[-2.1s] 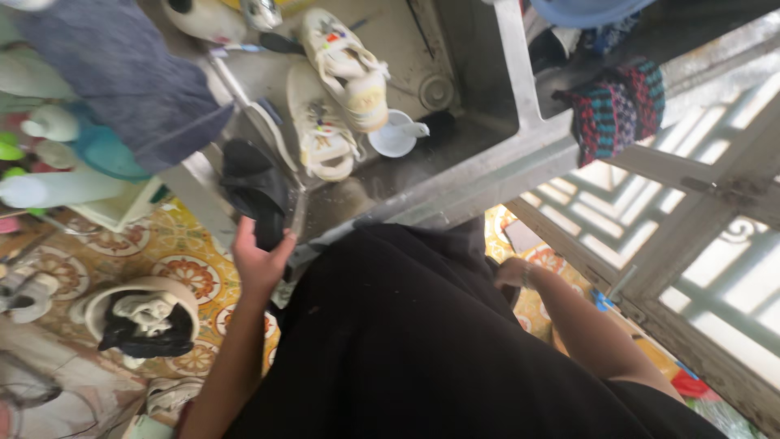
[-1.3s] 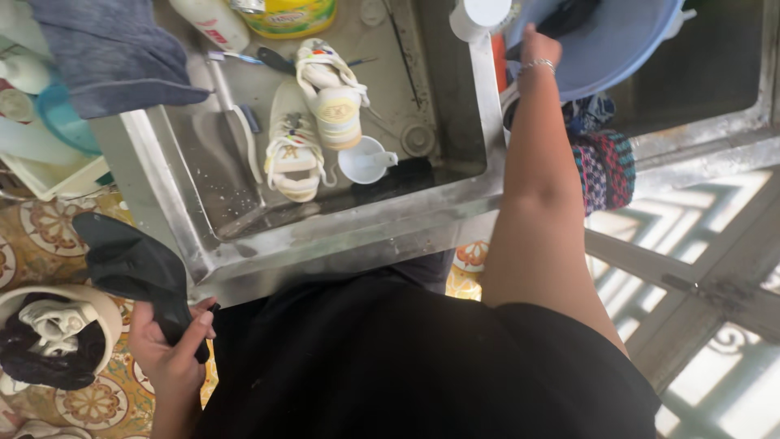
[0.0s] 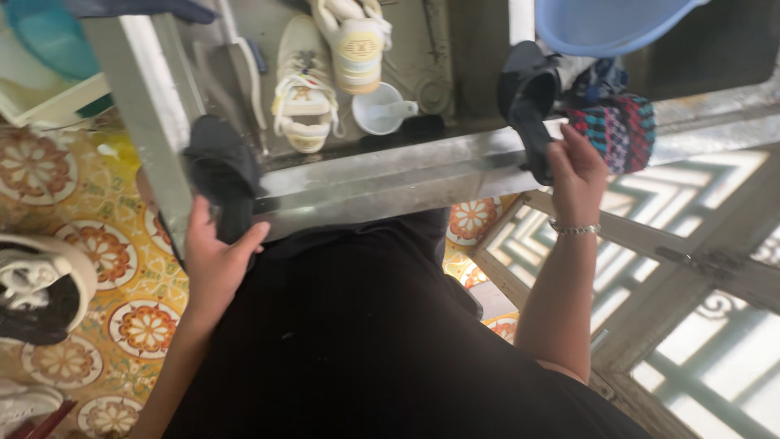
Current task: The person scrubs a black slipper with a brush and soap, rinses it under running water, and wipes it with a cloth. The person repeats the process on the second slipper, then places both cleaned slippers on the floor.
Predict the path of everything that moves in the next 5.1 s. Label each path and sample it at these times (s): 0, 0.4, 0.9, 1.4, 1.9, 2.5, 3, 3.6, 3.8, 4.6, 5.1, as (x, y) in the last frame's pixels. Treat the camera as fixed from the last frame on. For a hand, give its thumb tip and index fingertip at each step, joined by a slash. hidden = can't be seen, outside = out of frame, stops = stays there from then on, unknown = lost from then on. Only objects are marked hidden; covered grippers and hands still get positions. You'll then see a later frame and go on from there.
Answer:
black heeled slipper: (225, 185) (232, 176) (210, 191) (219, 180) (204, 175) (202, 172) (195, 175) (183, 186) (196, 179) (254, 150) (259, 140)
white scrub brush: (250, 76) (250, 76) (250, 76) (250, 76) (261, 88) (287, 74) (391, 110) (390, 113) (401, 93) (311, 95) (298, 107)
small white plastic scoop cup: (379, 109) (375, 114) (374, 114) (356, 113) (367, 111) stops
left hand: (264, 223)/(234, 195) (214, 224)/(261, 183) (206, 219)/(231, 206) (209, 205)/(228, 200) (198, 205)/(221, 199) (218, 217)/(208, 195) (228, 200)/(217, 172) (181, 179)/(151, 147) (204, 165)/(201, 120) (212, 105)/(255, 58) (210, 104)/(264, 62)
right hand: (551, 141)/(561, 120) (389, 113)/(391, 97) (392, 121)/(383, 104) (398, 124)/(403, 100) (261, 114)/(254, 106) (292, 89)/(283, 72) (399, 116)/(404, 115) (407, 119)/(398, 116) (415, 136)/(402, 68) (301, 140)/(285, 80) (281, 138)/(259, 95)

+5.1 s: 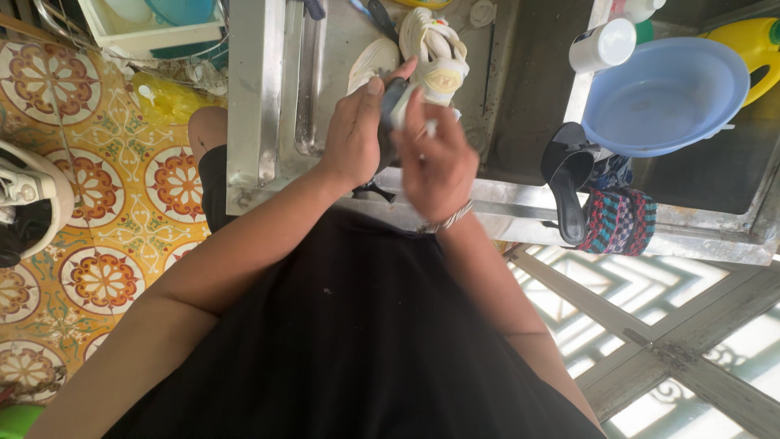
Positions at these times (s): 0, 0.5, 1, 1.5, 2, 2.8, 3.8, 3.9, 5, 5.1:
black heeled slipper: (388, 124) (389, 129) (390, 130) (389, 124) (384, 116) (371, 110) (368, 113) (370, 120) (362, 111) (357, 114)
white scrub brush: (400, 107) (411, 109) (431, 91) (434, 88) (407, 122) (397, 141) (407, 145) (419, 129) (404, 151) (407, 153)
left hand: (372, 82)/(413, 62) (386, 83)/(424, 70) (377, 73)/(409, 92) (369, 73)/(416, 67) (363, 73)/(408, 59) (350, 70)/(397, 57) (357, 68)/(384, 59) (359, 69)/(385, 58) (347, 59)/(378, 56) (340, 57)/(372, 55)
right hand: (400, 129)/(410, 87) (403, 131)/(410, 87) (410, 124)/(419, 83) (409, 121)/(417, 86) (395, 143)/(397, 102) (378, 150)/(383, 117) (388, 160)/(379, 138) (388, 151)/(392, 125) (380, 174)/(365, 172) (376, 161)/(371, 160)

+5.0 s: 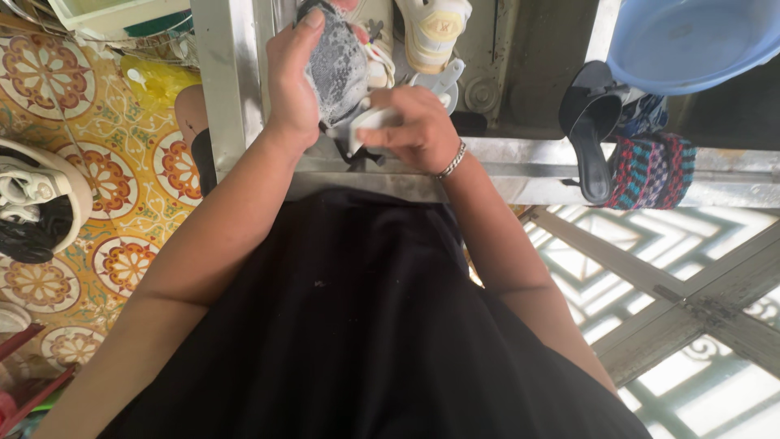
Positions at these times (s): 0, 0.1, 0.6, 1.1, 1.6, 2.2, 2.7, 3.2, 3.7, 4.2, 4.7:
black heeled slipper: (338, 79) (334, 84) (375, 99) (361, 93) (339, 89) (328, 83) (341, 79) (363, 73) (349, 103) (346, 93) (331, 93)
white scrub brush: (366, 126) (369, 129) (406, 95) (400, 70) (357, 122) (366, 105) (345, 118) (334, 107) (360, 69) (373, 50) (362, 86)
left hand: (311, 19)/(350, 12) (304, 18)/(345, 12) (381, 61)/(409, 40) (329, 35)/(381, 28) (297, 32)/(355, 20) (281, 27)/(342, 16) (307, 43)/(370, 30) (341, 57)/(389, 50) (312, 55)/(373, 35) (302, 44)/(363, 25) (286, 43)/(354, 38)
right hand: (369, 149)/(349, 149) (363, 135)/(354, 135) (392, 126)/(385, 106) (390, 97)/(400, 59) (361, 139)/(362, 108) (368, 121)/(368, 81) (367, 126)/(359, 99) (362, 100)/(346, 71) (357, 93)/(369, 78) (369, 85)/(368, 49) (362, 108)/(361, 67)

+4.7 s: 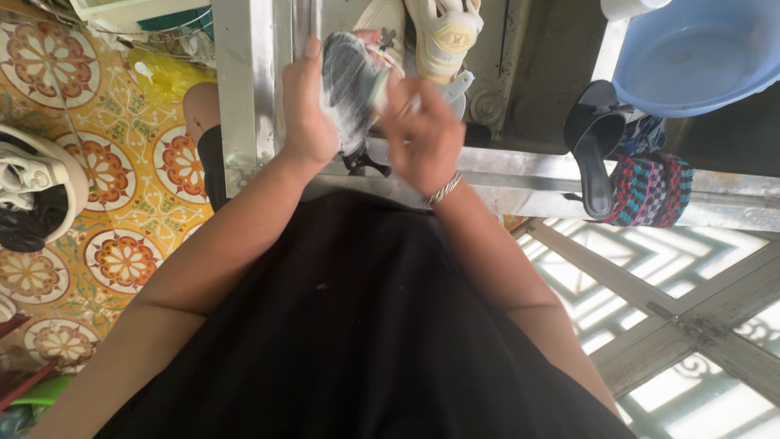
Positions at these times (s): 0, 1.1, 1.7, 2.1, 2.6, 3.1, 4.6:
black heeled slipper: (350, 98) (362, 103) (355, 90) (359, 82) (365, 93) (364, 100) (357, 88)
white scrub brush: (380, 91) (401, 104) (376, 86) (372, 100) (374, 141) (382, 95) (360, 128)
left hand: (311, 46)/(376, 45) (330, 54)/(385, 46) (323, 42)/(382, 36) (331, 41)/(387, 38) (328, 38)/(390, 40) (336, 48)/(395, 54) (323, 31)/(387, 42)
right hand: (378, 113)/(380, 73) (391, 110)/(406, 68) (376, 120)/(393, 81) (369, 126)/(380, 93) (363, 143)/(375, 104) (382, 122)/(388, 90) (375, 145)/(374, 122)

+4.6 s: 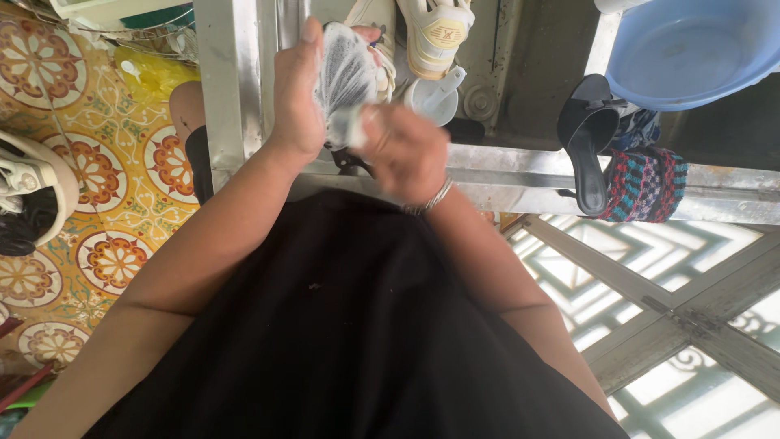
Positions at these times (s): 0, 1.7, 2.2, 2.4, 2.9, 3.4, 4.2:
black heeled slipper: (345, 85) (335, 109) (267, 94) (293, 77) (367, 18) (389, 4) outside
white scrub brush: (350, 126) outside outside outside outside (494, 32) (494, 31)
left hand: (308, 27)/(375, 39) (296, 43)/(353, 52) (193, 18)/(268, 17) outside/(298, 7) outside outside outside
right hand: (365, 143)/(363, 119) outside unknown

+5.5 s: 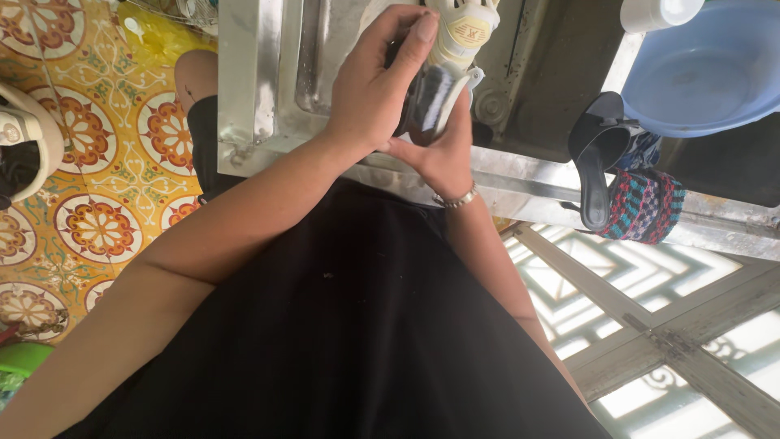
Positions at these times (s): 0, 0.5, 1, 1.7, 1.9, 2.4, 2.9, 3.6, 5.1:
black heeled slipper: (403, 98) (428, 81) (388, 78) (339, 75) (367, 61) (370, 71) (326, 46) (332, 65) (352, 92)
white scrub brush: (439, 104) (441, 131) (512, 91) hidden hidden hidden hidden hidden hidden
left hand: (417, 32)/(430, 22) (418, 110)/(420, 67) (377, 103)/(389, 63) (336, 74)/(328, 51) (342, 90)/(362, 64) (350, 97)/(375, 68) (272, 53)/(321, 25) (269, 40)/(356, 72) (248, 57)/(369, 73)
right hand: (391, 141)/(434, 71) (450, 106)/(427, 91) (504, 82)/(506, 77) (386, 132)/(391, 94) (326, 117)/(356, 64) (331, 104)/(356, 57) (349, 107)/(343, 84) outside (420, 121)/(431, 65)

